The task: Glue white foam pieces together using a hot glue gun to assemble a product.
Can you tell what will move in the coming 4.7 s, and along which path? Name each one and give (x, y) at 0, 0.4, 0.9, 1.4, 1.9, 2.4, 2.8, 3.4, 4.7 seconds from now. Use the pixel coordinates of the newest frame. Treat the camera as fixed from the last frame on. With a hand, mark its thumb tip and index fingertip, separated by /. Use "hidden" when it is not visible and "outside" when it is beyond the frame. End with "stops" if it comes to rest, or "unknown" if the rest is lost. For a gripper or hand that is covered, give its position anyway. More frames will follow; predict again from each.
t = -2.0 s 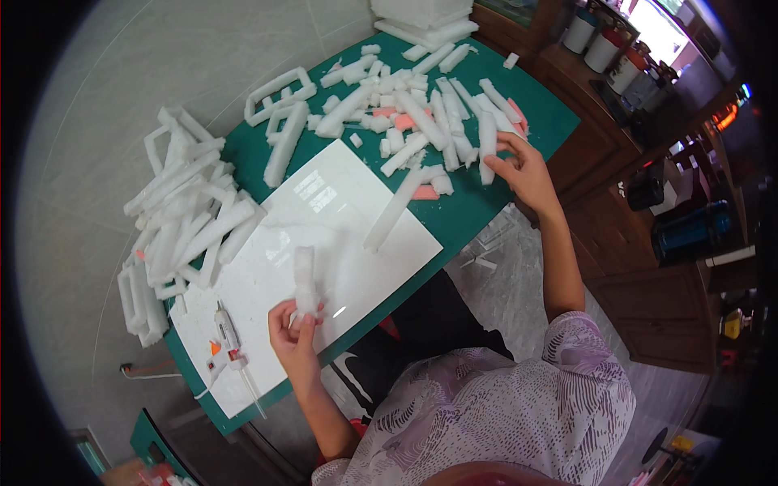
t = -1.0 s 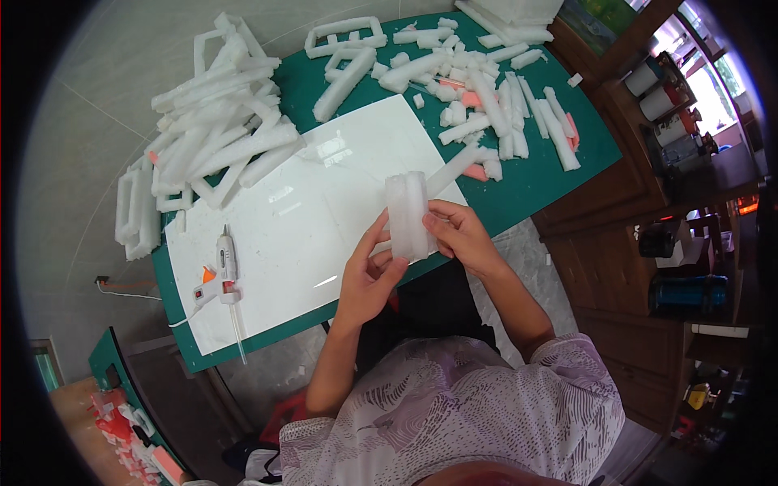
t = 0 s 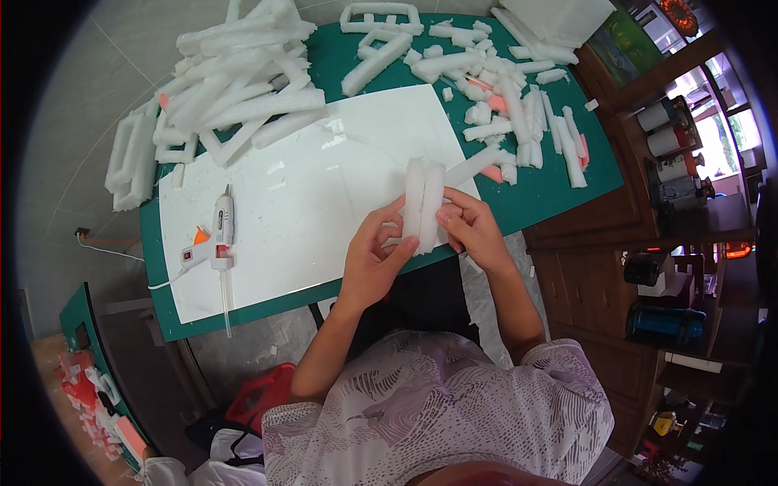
short white foam strip: (415, 203) (404, 215) (355, 206) (326, 189) (347, 108) (370, 132) (356, 134) (351, 129) (375, 141)
short white foam strip: (432, 207) (420, 217) (372, 208) (344, 191) (360, 108) (383, 136) (371, 138) (365, 132) (386, 145)
left hand: (412, 240)/(403, 199) (415, 248)/(394, 208) (364, 237)/(345, 204) (333, 219)/(319, 182) (341, 131)/(353, 115) (363, 148)/(378, 130) (352, 148)/(362, 124) (341, 144)/(359, 131) (357, 139)/(357, 136)
right hand: (436, 212)/(425, 190) (421, 225)/(415, 202) (491, 163)/(495, 143) (442, 125)/(426, 100) (387, 124)/(376, 114) (387, 131)/(381, 115) (378, 132)/(372, 114) (371, 140)/(363, 109) (377, 154)/(363, 127)

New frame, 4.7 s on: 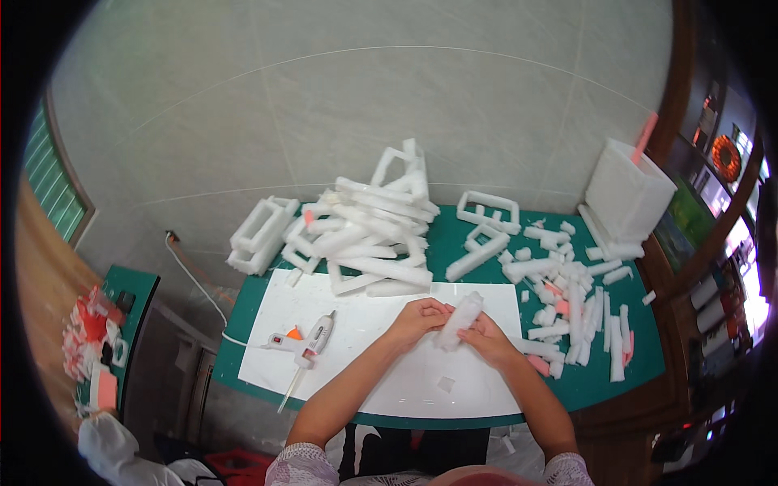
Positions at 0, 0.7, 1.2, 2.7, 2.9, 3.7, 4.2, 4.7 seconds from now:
short white foam strip: (457, 320) (468, 308) (467, 310) (465, 310) (464, 309) (465, 314) (442, 312) (442, 311)
short white foam strip: (464, 324) (474, 314) (473, 316) (471, 315) (470, 314) (471, 320) (451, 315) (451, 314)
left hand: (444, 314)/(445, 311) (426, 288)/(428, 282) (414, 281)/(419, 275) (399, 280)/(397, 276) (394, 278)/(391, 260) (389, 287)/(390, 256) (430, 317)/(433, 293) (434, 335)/(438, 302)
right hand: (455, 331)/(451, 305) (468, 318)/(467, 293) (468, 319)/(466, 294) (465, 322)/(463, 295) (464, 320)/(463, 293) (462, 323)/(459, 298) (449, 324)/(442, 300) (443, 328)/(436, 309)

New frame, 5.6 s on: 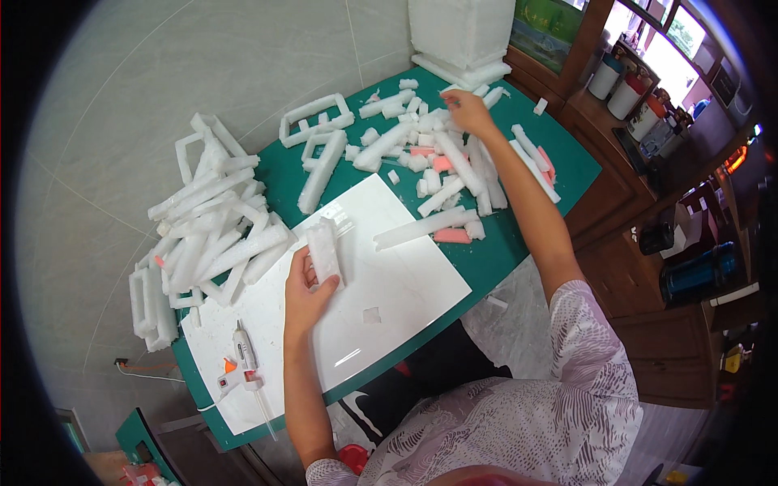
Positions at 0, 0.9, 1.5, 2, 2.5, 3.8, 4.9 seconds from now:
short white foam strip: (321, 256) (321, 258) (323, 255) (323, 257) (322, 257) (330, 241) (336, 242)
short white foam strip: (331, 253) (332, 254) (333, 251) (333, 253) (333, 253) (322, 235) (329, 235)
small white foam block: hidden hidden hidden hidden (457, 124) (428, 148) (380, 281)
left hand: (333, 279)/(316, 245) (334, 280)/(318, 250) (336, 279)/(320, 248) (335, 280)/(321, 250) (334, 280)/(319, 250) (331, 264)/(309, 237) (329, 258)/(316, 231)
right hand: (447, 105)/(439, 93) (436, 133)/(416, 125) (425, 128)/(409, 117) (472, 137)/(454, 129) (462, 132)/(443, 122) (434, 168)/(416, 136) (377, 295)/(367, 265)

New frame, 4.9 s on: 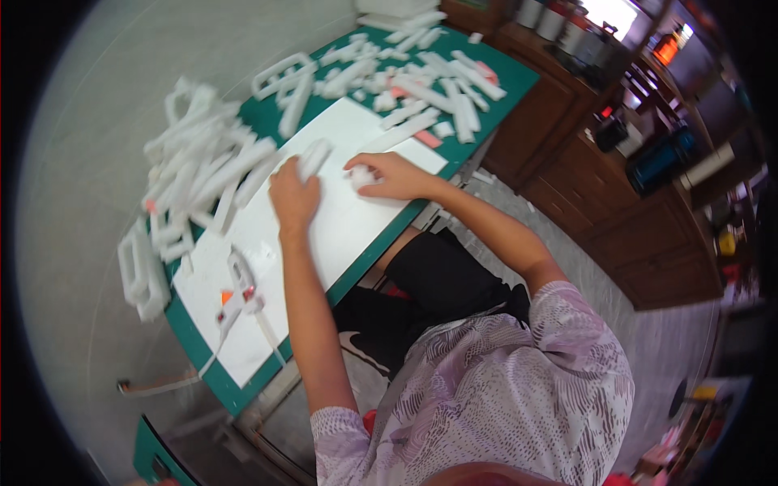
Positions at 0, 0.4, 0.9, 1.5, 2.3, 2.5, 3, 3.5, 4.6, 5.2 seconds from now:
short white foam strip: (315, 162) (307, 172) (304, 178) (304, 185) (307, 191) (305, 193) (317, 188) (312, 196) hidden (305, 177)
short white foam strip: (308, 157) (301, 166) (297, 173) (295, 179) (298, 184) (295, 186) (308, 184) (306, 192) hidden (299, 173)
small white foam block: (361, 177) (389, 132) (364, 128) (339, 119) (325, 153) (321, 154) (328, 148) (327, 153) (326, 180) (327, 177)
long white foam strip: (399, 135) (390, 116) (388, 103) stops
left hand: (310, 177)/(295, 156) (300, 187)/(287, 165) (302, 192)/(287, 170) (302, 203)/(283, 177) (301, 212)/(275, 189) (300, 214)/(276, 191) (315, 205)/(298, 191) (306, 210)/(295, 206) (319, 201)/(305, 178) (324, 198)/(315, 181)
right hand: (361, 190)/(347, 167) (386, 143)/(376, 123) (372, 133)/(354, 116) (342, 130)/(326, 114) (329, 165)/(315, 148) (326, 166)/(310, 148) (333, 163)/(317, 144) (334, 166)/(318, 148) (336, 180)/(313, 174) (331, 172)/(318, 170)

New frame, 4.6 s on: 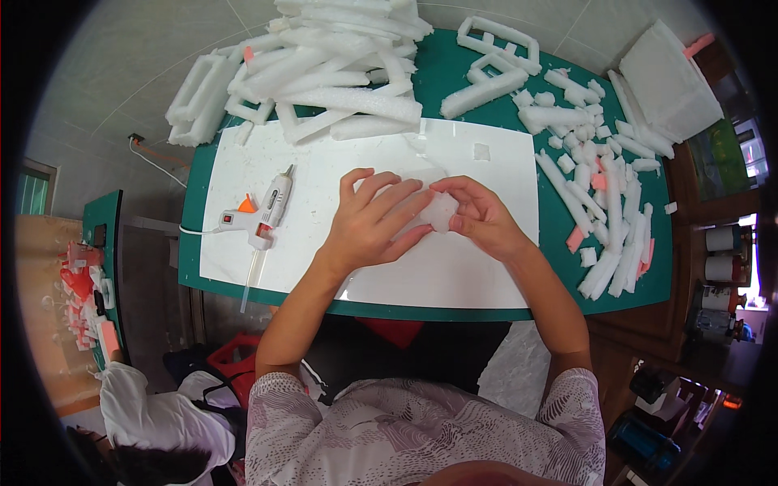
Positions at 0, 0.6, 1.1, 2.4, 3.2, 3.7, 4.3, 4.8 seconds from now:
small white foam block: (439, 210) (442, 208) (438, 204) (423, 206) (388, 192) (378, 190) (382, 190) (390, 193)
left hand: (412, 217)/(421, 191) (420, 220)/(427, 204) (417, 215)/(419, 196) (413, 221)/(423, 188) (384, 204)/(378, 175) (376, 202)/(368, 172) (380, 203)/(370, 173) (388, 204)/(380, 175)
right hand: (446, 220)/(435, 186) (450, 207)/(444, 189) (447, 215)/(439, 184) (455, 199)/(447, 193) (471, 163)/(460, 165) (460, 173)/(464, 172) (460, 194)/(472, 186) (449, 204)/(463, 170)

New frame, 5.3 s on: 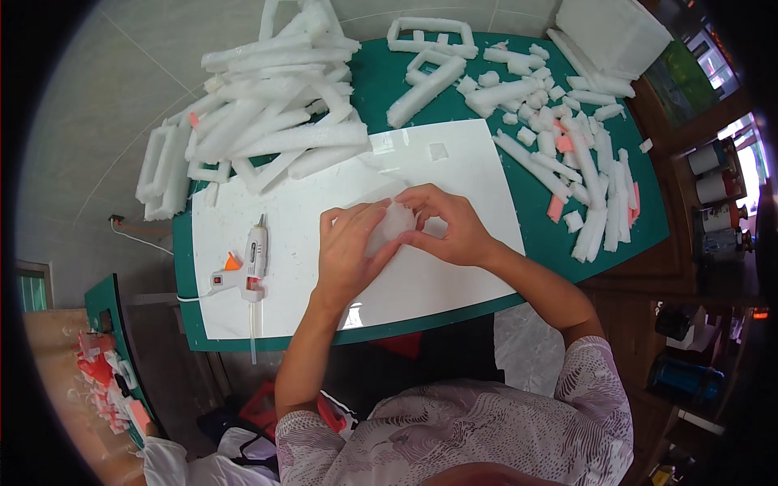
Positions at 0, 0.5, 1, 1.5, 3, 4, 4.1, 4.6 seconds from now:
small white foam block: (399, 221) (416, 202) (420, 196) (435, 186) (427, 182) (432, 196) (434, 193) (436, 190)
white hot glue gun: (257, 255) (257, 255) (257, 255) (257, 255) (350, 231) (373, 242) stops
left hand: (395, 237)/(384, 205) (397, 243)/(393, 202) (392, 242)/(401, 207) (400, 237)/(409, 201) (300, 250)/(315, 218) (322, 246)/(344, 224) stops
right hand: (402, 242)/(396, 198) (420, 214)/(417, 176) (428, 198)/(431, 178) (436, 200)/(438, 169) (422, 197)/(435, 154) (422, 215)/(438, 173) (423, 213)/(440, 171) (429, 209)/(440, 165)

